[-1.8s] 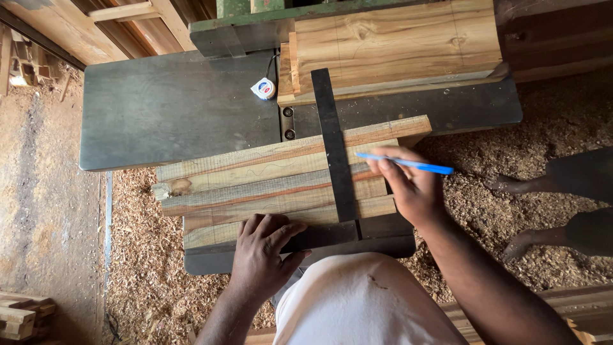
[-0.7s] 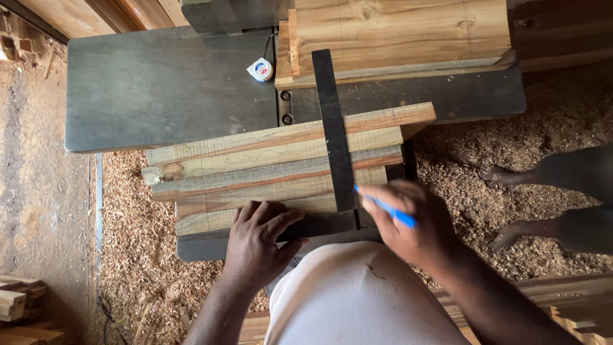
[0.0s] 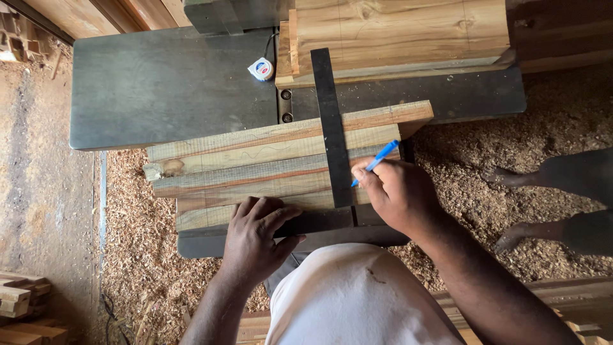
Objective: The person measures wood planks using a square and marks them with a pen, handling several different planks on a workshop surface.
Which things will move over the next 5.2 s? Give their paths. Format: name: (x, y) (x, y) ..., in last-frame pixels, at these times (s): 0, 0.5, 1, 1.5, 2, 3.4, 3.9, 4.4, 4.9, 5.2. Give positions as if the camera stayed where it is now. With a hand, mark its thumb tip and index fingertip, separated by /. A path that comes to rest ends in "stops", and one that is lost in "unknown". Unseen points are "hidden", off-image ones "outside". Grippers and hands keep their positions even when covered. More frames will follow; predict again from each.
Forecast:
black metal try square: (337, 159) (339, 159) (378, 153) (383, 148) (376, 148) (375, 150) (374, 150) (361, 156) (243, 180) (238, 179)
blue ballpoint pen: (375, 163) (430, 206) (474, 197) (468, 157) (455, 141) (437, 150) (430, 131) (467, 132) (462, 142) (414, 152)
left hand: (303, 237)/(297, 209) (302, 237)/(296, 209) (343, 230)/(337, 202) (350, 228)/(343, 200) (341, 228)/(335, 200) (340, 230)/(334, 202) (341, 230)/(332, 202) (328, 236)/(319, 211) (292, 255)/(278, 242) (294, 243)/(283, 233)
right hand: (359, 173)/(358, 172) (403, 210)/(392, 209) (450, 196)/(437, 188) (438, 155)/(431, 151) (426, 139)/(421, 133) (405, 148)/(404, 146) (400, 130)/(399, 130) (434, 126)/(429, 121) (424, 140)/(419, 134) (387, 157)/(386, 156)

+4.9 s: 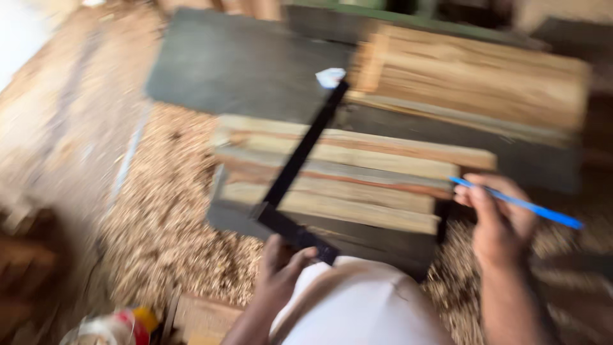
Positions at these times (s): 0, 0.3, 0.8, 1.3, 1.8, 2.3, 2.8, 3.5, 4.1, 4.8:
black metal try square: (292, 168) (288, 165) (289, 157) (256, 152) (244, 153) (242, 160) (242, 158) (248, 156) (245, 154) (315, 196)
blue ballpoint pen: (515, 202) (469, 195) (478, 203) (479, 204) (365, 167) (231, 137) (223, 111) (245, 114) (255, 120) (391, 207)
left hand: (311, 252)/(303, 236) (318, 242)/(310, 229) (310, 238)/(301, 222) (298, 222)/(289, 209) (277, 196)/(281, 196) (277, 197)/(282, 197) (277, 199)/(282, 201) (283, 196)/(292, 201) (282, 197)/(287, 198) (291, 246)/(287, 241)
right hand: (479, 189)/(474, 182) (441, 192)/(439, 191) (449, 197)/(448, 196) (453, 198)/(451, 199) (338, 171)/(331, 167) (221, 160)/(223, 154) (214, 143)/(220, 138) (227, 129)/(232, 127) (234, 136)/(232, 136) (363, 199)/(361, 178)

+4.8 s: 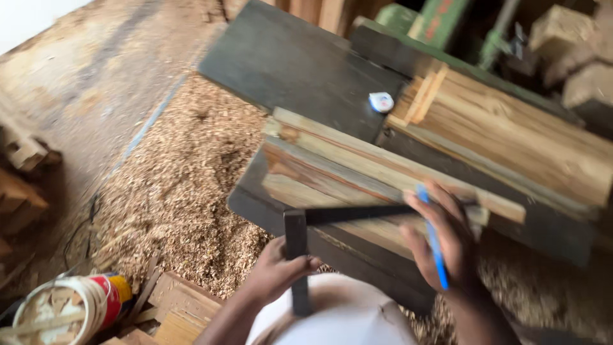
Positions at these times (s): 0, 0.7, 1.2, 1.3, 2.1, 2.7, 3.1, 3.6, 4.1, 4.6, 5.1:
black metal try square: (345, 214) (404, 300) outside outside outside outside outside (503, 338) (446, 283) (414, 257) (411, 254)
blue ballpoint pen: (433, 237) outside outside outside outside outside outside outside outside outside outside
long plank with orange-streaked edge: (395, 161) (395, 161) (395, 161) (395, 161) (410, 172) outside stops
wide plank with pale yellow edges: (374, 170) (374, 170) (374, 170) (374, 170) (374, 170) (348, 174) (358, 168) (354, 190) (359, 255) (360, 246) (360, 246)
plank with grey and red-streaked edge: (364, 186) (364, 186) (364, 186) (364, 186) (364, 186) (339, 190) (348, 184) (342, 211) (367, 294) (358, 287) (358, 287)
tan plank with brown-streaked edge: (356, 197) (356, 197) (356, 197) (356, 197) (356, 197) (348, 210) (356, 205) (351, 224) hidden hidden hidden
pale tan wooden plank: (352, 224) (352, 224) (352, 224) (352, 224) (352, 224) (349, 222) (358, 221) (365, 250) hidden hidden hidden
left hand: (312, 257)/(306, 252) (379, 285)/(349, 267) (384, 204)/(409, 135) (382, 237)/(420, 168) (392, 174)/(386, 152) (324, 243)/(376, 174) (333, 217)/(380, 163) (343, 259)/(374, 200) (372, 284)/(374, 231) (385, 205)/(363, 183) (384, 204)/(374, 187)
right hand: (405, 224)/(409, 202) outside outside outside outside outside outside outside outside/(443, 330) outside/(416, 333) outside

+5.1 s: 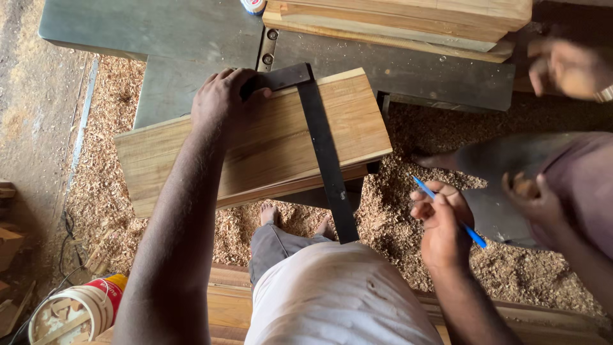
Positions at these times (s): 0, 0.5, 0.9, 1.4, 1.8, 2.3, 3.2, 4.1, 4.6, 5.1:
black metal try square: (321, 134) (321, 134) (321, 131) (317, 132) (353, 120) (353, 119) (355, 116) (135, 97) (205, 177) (199, 173)
blue ballpoint pen: (449, 212) (431, 163) (340, 77) (427, 159) (473, 178) (463, 166) (394, 96) (390, 73) (283, 138) (325, 135)
wide plank with pale yellow edges: (254, 142) (254, 142) (254, 142) (254, 142) (254, 142) (254, 142) (254, 142) (250, 152) (216, 196) (218, 210)
left hand: (270, 91)/(256, 78) (270, 94)/(257, 78) (269, 95)/(259, 78) (274, 85)/(251, 76) (306, 82)/(282, 74) (309, 80)/(287, 71) (307, 79)/(284, 72) (158, 174)/(153, 164) (264, 229)/(261, 221) (241, 214)/(248, 207)
right hand: (442, 196)/(430, 188) (404, 151)/(398, 146) (325, 75)/(325, 68) (397, 163)/(387, 157) (455, 171)/(448, 159) (443, 159)/(437, 149) (371, 100)/(367, 101) (361, 68)/(357, 60) (266, 158)/(259, 128) (302, 136)/(296, 123)

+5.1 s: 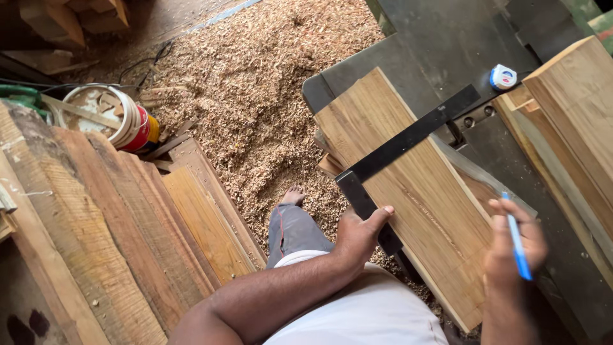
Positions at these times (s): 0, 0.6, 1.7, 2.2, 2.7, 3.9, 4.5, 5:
black metal try square: (391, 151) (390, 145) (366, 137) (368, 136) (370, 139) (251, 135) (242, 116) (420, 82)
blue ballpoint pen: (515, 236) (383, 168) (424, 161) (367, 127) (401, 116) (388, 108) (608, 113) outside
wide plank with pale yellow edges: (421, 196) (421, 196) (421, 196) (421, 196) (421, 196) (445, 177) outside (554, 234)
left hand: (388, 209)/(385, 207) (384, 215)/(382, 213) (363, 196)/(361, 191) (364, 199)/(363, 198) (369, 199)/(364, 200) (260, 146)/(267, 147) (250, 124)/(260, 125) (390, 194)/(399, 164)
right hand: (494, 216)/(499, 203) (358, 170)/(358, 164) (399, 158)/(396, 155) (345, 137)/(346, 135) (377, 115)/(372, 116) (355, 183)/(382, 107) (508, 152)/outside outside

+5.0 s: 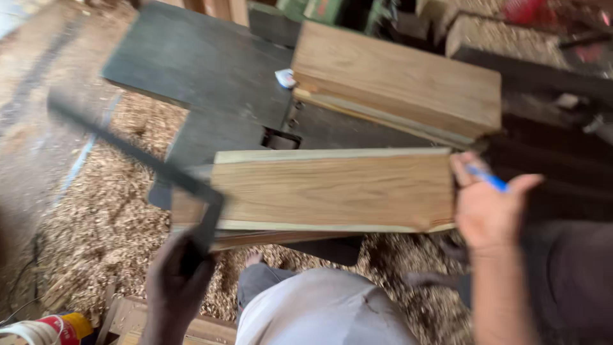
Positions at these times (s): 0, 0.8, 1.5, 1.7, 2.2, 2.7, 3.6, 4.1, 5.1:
black metal try square: (158, 166) (369, 194) (370, 194) (371, 195) (367, 195) (393, 198) (389, 196) (287, 202) (258, 207)
blue ballpoint pen: (486, 176) (442, 221) (408, 170) (406, 183) (460, 228) (460, 223) (443, 209) (387, 164) (360, 185)
wide plank with pale yellow edges: (332, 190) (332, 193) (332, 193) (332, 193) (332, 193) (332, 193) (332, 193) (319, 196) (312, 223)
left hand: (212, 254)/(202, 227) (323, 258)/(325, 234) (326, 257)/(326, 232) (326, 258)/(325, 233) (324, 255)/(323, 231) (348, 258)/(349, 233) (347, 260)/(344, 236) (320, 279)/(308, 267) (294, 257)/(298, 258)
right hand: (542, 181)/(469, 155) (422, 213)/(415, 204) (396, 168)/(394, 161) (392, 181)/(389, 178) (450, 222)/(439, 212) (447, 213)/(439, 205) (425, 206)/(421, 203) (370, 166)/(365, 154) (336, 187)/(329, 183)

